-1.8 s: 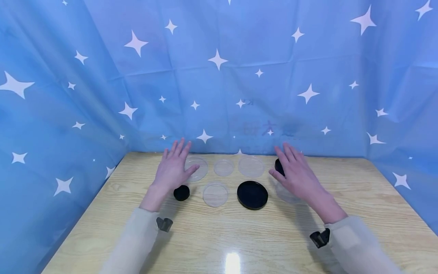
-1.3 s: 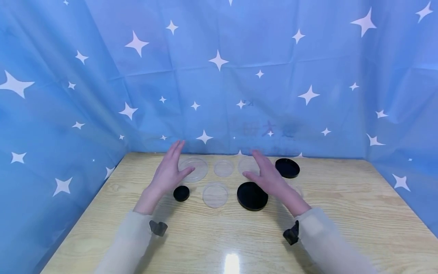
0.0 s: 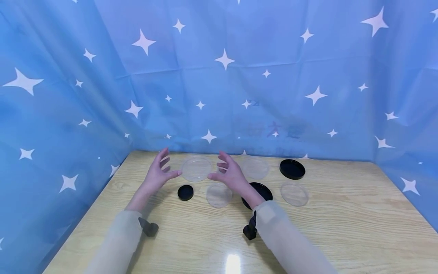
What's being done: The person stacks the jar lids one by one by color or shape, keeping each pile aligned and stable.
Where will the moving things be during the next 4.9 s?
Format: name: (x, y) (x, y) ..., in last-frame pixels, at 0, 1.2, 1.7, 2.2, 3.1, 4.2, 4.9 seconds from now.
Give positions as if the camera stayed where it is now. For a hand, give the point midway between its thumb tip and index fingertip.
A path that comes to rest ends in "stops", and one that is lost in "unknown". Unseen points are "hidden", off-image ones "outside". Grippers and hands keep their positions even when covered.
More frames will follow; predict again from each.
left hand: (179, 159) (183, 163) (184, 165) (183, 168) stops
right hand: (220, 162) (212, 168) (210, 168) stops

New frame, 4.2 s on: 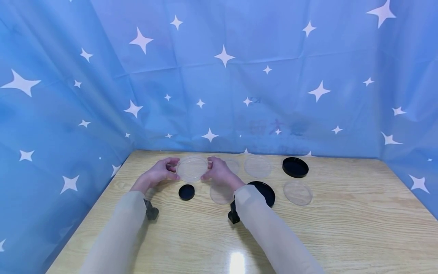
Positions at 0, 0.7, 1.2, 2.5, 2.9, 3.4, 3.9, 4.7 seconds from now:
large clear plastic lid: (192, 168) (192, 168) (192, 168) (197, 169) (203, 174) (209, 187) (213, 207) (218, 230)
left hand: (184, 169) (185, 169) (184, 169) (188, 169) (194, 175) (197, 190) (200, 209) (205, 229)
right hand: (210, 168) (210, 169) (209, 168) (217, 170) (223, 177) (230, 191) (236, 211) (242, 232)

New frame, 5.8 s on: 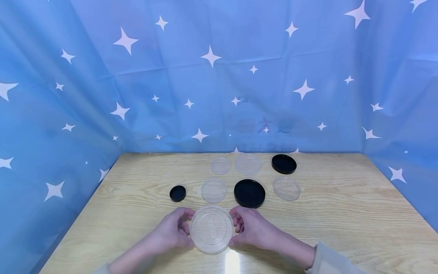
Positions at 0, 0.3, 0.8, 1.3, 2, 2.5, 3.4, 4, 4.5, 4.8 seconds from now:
left hand: (198, 229) (197, 228) (197, 209) (213, 193) (238, 168) (241, 161) (241, 163) (245, 164) stops
right hand: (236, 230) (236, 229) (240, 211) (257, 175) (256, 158) (260, 158) (261, 160) stops

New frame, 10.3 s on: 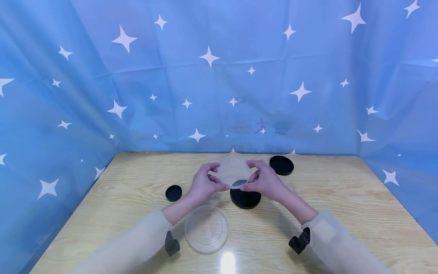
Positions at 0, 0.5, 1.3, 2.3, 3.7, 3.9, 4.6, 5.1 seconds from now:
medium clear plastic lid: (233, 173) (223, 185) (208, 209) (206, 225) stops
left hand: (230, 175) (218, 187) (201, 211) (198, 228) (201, 216) (203, 208) (202, 185) (200, 179)
right hand: (249, 175) (237, 186) (223, 209) (222, 226) (225, 218) (226, 211) (229, 186) (225, 181)

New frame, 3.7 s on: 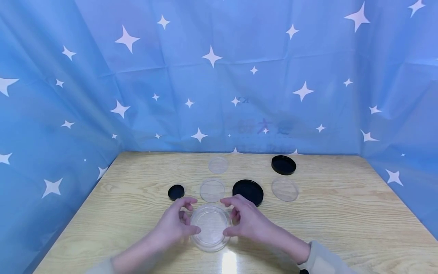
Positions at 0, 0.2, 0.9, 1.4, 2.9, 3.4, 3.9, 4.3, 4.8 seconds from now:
left hand: (204, 216) (206, 207) (205, 185) (203, 179) (208, 189) (207, 190) (208, 190) stops
right hand: (228, 217) (229, 211) (231, 186) (227, 181) (225, 179) (226, 182) (226, 185) (227, 187) (227, 189)

